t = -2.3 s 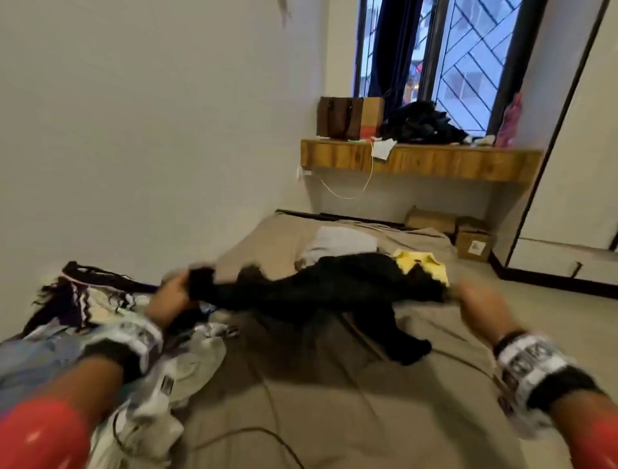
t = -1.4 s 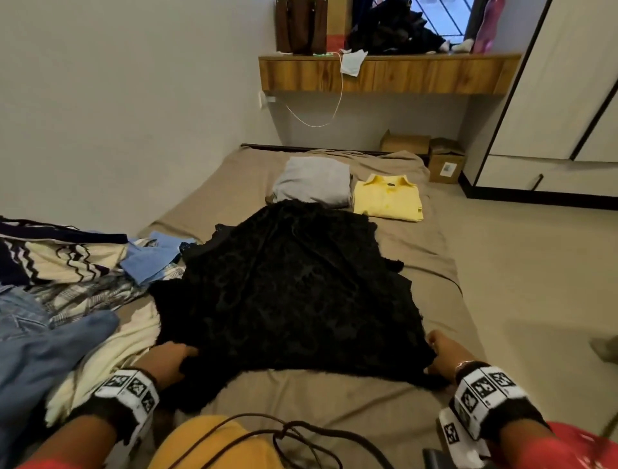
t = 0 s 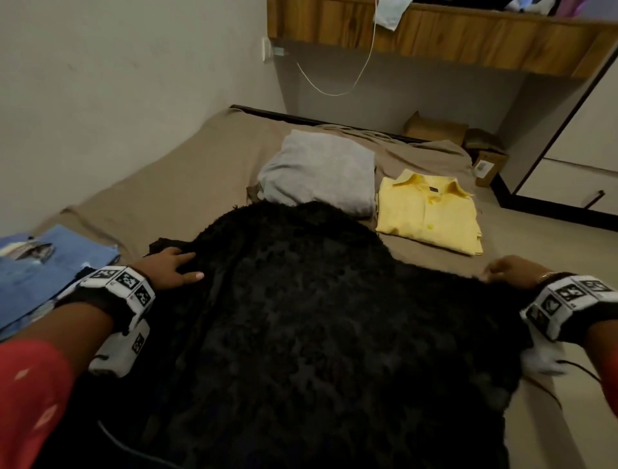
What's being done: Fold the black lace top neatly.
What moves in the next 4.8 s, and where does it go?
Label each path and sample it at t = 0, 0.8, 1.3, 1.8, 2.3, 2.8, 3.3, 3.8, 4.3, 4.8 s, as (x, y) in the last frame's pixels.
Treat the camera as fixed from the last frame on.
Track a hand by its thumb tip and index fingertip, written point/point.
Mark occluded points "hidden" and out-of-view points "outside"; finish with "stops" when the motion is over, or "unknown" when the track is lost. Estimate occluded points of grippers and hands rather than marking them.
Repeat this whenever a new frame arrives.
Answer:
black lace top: (314, 348) (301, 333) (300, 399) (283, 464) outside (299, 453) outside outside outside (317, 436)
left hand: (202, 273)/(193, 248) (201, 285)/(192, 250) (165, 334)/(160, 294) outside/(96, 382) outside outside/(133, 447) outside outside outside (93, 377)/(111, 367)
right hand: (485, 280)/(490, 285) (421, 206)/(427, 194) outside outside outside outside outside outside outside outside

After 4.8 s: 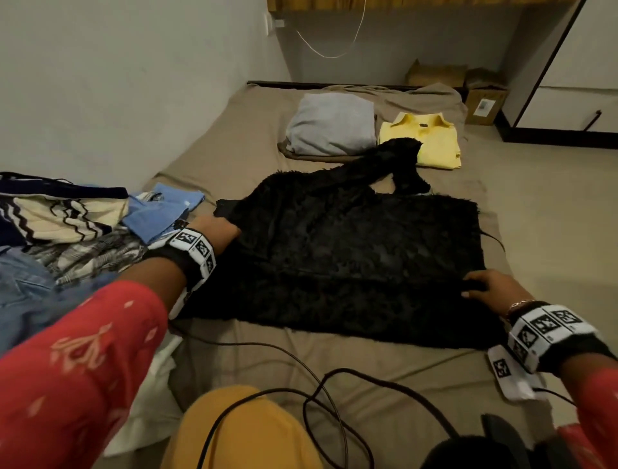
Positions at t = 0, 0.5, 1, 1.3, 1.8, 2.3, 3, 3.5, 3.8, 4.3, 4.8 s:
black lace top: (348, 259) (348, 258) (336, 257) (347, 267) (339, 273) (337, 277) (340, 270) (344, 278) (343, 274) (338, 270) (338, 270)
left hand: (227, 237)/(231, 237) (277, 269)/(280, 249) (220, 304)/(233, 278) (222, 300)/(236, 292) (155, 326)/(138, 317) (206, 231)/(213, 244) (212, 299)/(224, 289) (210, 315)/(216, 312) (225, 308)/(232, 292) (235, 312)/(235, 292) (220, 329)/(256, 289)
right hand: (464, 296)/(462, 284) (446, 301)/(440, 262) (466, 328)/(425, 298) (498, 335)/(445, 310) (391, 334)/(364, 309) (281, 251)/(283, 239) (501, 265)/(472, 253) (533, 339)/(488, 330) (497, 301)/(503, 302) (501, 312)/(487, 311) (478, 402)/(445, 308)

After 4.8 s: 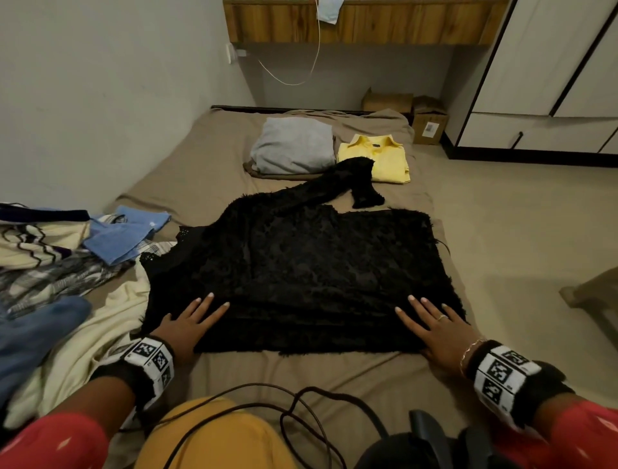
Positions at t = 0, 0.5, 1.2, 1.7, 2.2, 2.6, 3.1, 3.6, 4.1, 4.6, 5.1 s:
black lace top: (304, 278) (308, 300) (314, 298) (314, 289) (321, 286) (324, 285) (310, 292) (306, 315) (306, 316) (317, 320) (317, 317)
left hand: (191, 345)/(226, 303) (164, 357)/(221, 334) (211, 225)/(213, 219) (204, 227)/(204, 231) (210, 225)/(209, 228) (219, 215)/(214, 219) (204, 214)/(204, 209) (180, 273)/(179, 280) (179, 298)/(177, 305) (324, 259)/(328, 254) (320, 258)/(318, 260)
right hand: (433, 386)/(401, 305) (481, 435)/(405, 335) (400, 237)/(391, 226) (421, 225)/(421, 228) (424, 237)/(427, 235) (429, 237)/(433, 234) (442, 234)/(434, 228) (477, 338)/(452, 315) (461, 306)/(439, 300) (375, 268)/(360, 257) (410, 274)/(413, 268)

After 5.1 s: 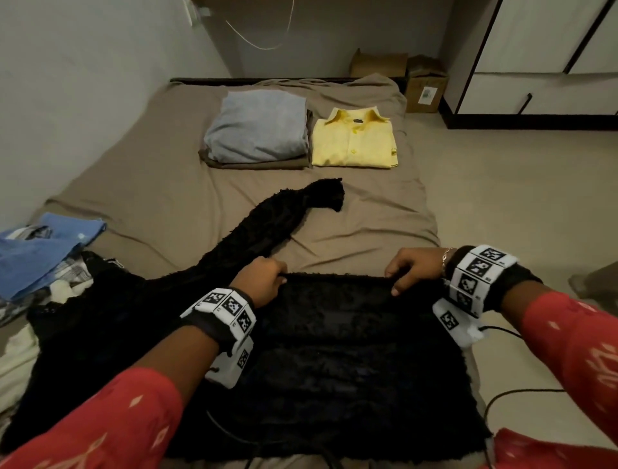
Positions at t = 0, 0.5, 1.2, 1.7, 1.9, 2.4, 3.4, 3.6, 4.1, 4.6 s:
black lace top: (275, 353) (274, 350) (273, 360) (269, 362) (262, 362) (248, 340) (250, 338) (255, 350) (274, 357) (280, 348)
left hand: (282, 274)/(282, 275) (283, 281)/(284, 267) (275, 334)/(282, 306) (139, 333)/(136, 320) (125, 298)/(118, 291) (132, 297)/(129, 295) (118, 310)/(109, 308) (114, 314)/(107, 311) (122, 341)/(143, 311) (124, 350)/(162, 314)
right hand: (392, 292)/(395, 290) (448, 269)/(455, 269) (462, 346)/(437, 325) (399, 381)/(385, 310) (374, 304)/(381, 272) (290, 230)/(283, 223) (373, 205)/(372, 204) (423, 245)/(426, 220) (439, 334)/(430, 305) (342, 362)/(357, 312)

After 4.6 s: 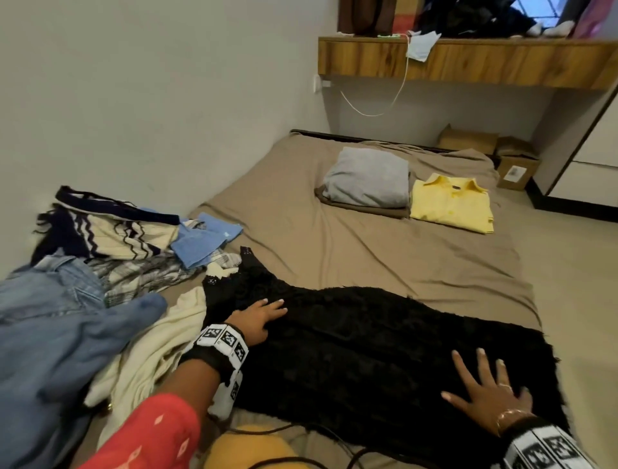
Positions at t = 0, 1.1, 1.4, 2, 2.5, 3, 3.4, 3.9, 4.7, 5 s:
black lace top: (381, 363) (336, 355) (340, 351) (366, 356) (383, 367) (377, 372) (388, 377) (379, 368) (402, 373) (403, 375)
left hand: (259, 327)/(285, 308) (199, 315)/(198, 307) (186, 326)/(213, 322) (228, 318)/(224, 312) (303, 300)/(300, 296) (401, 348)/(397, 325) (423, 372)/(411, 359) (465, 415)/(432, 349) (499, 454)/(489, 377) (429, 322)/(434, 324)
right hand: (440, 390)/(455, 352) (263, 308)/(266, 299) (263, 328)/(266, 317) (320, 375)/(330, 325) (459, 408)/(470, 363) (565, 409)/(558, 408) (552, 378)/(559, 411) (543, 371)/(563, 416) (603, 420)/(590, 367) (564, 351)/(546, 295)

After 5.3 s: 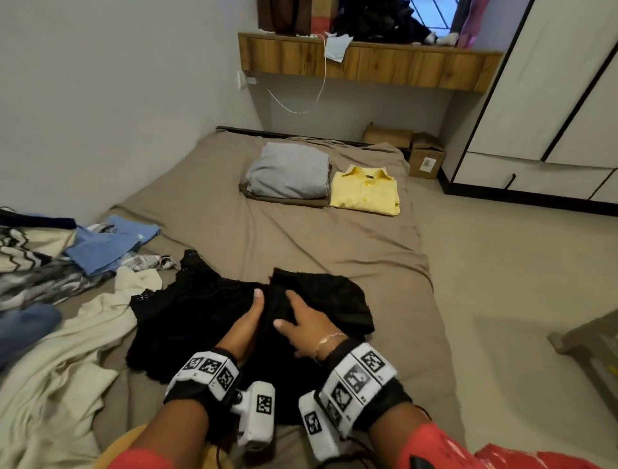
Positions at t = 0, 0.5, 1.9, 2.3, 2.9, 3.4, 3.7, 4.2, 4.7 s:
black lace top: (266, 338) (262, 342) (257, 342) (311, 352) (232, 335) (234, 335) (243, 327) (297, 254) (328, 335)
left hand: (271, 289)/(289, 302) (281, 335)/(284, 291) (292, 321)/(297, 309) (327, 330)/(328, 309) (203, 323)/(204, 311) (207, 303)/(213, 286) (213, 290)/(219, 291) (251, 244)/(297, 254) (262, 289)/(265, 296)
right hand: (277, 322)/(284, 290) (318, 332)/(321, 305) (329, 328)/(339, 332) (383, 336)/(391, 331) (274, 304)/(286, 284) (291, 326)/(303, 319) (255, 318)/(261, 312) (319, 284)/(300, 252) (371, 305)/(364, 299)

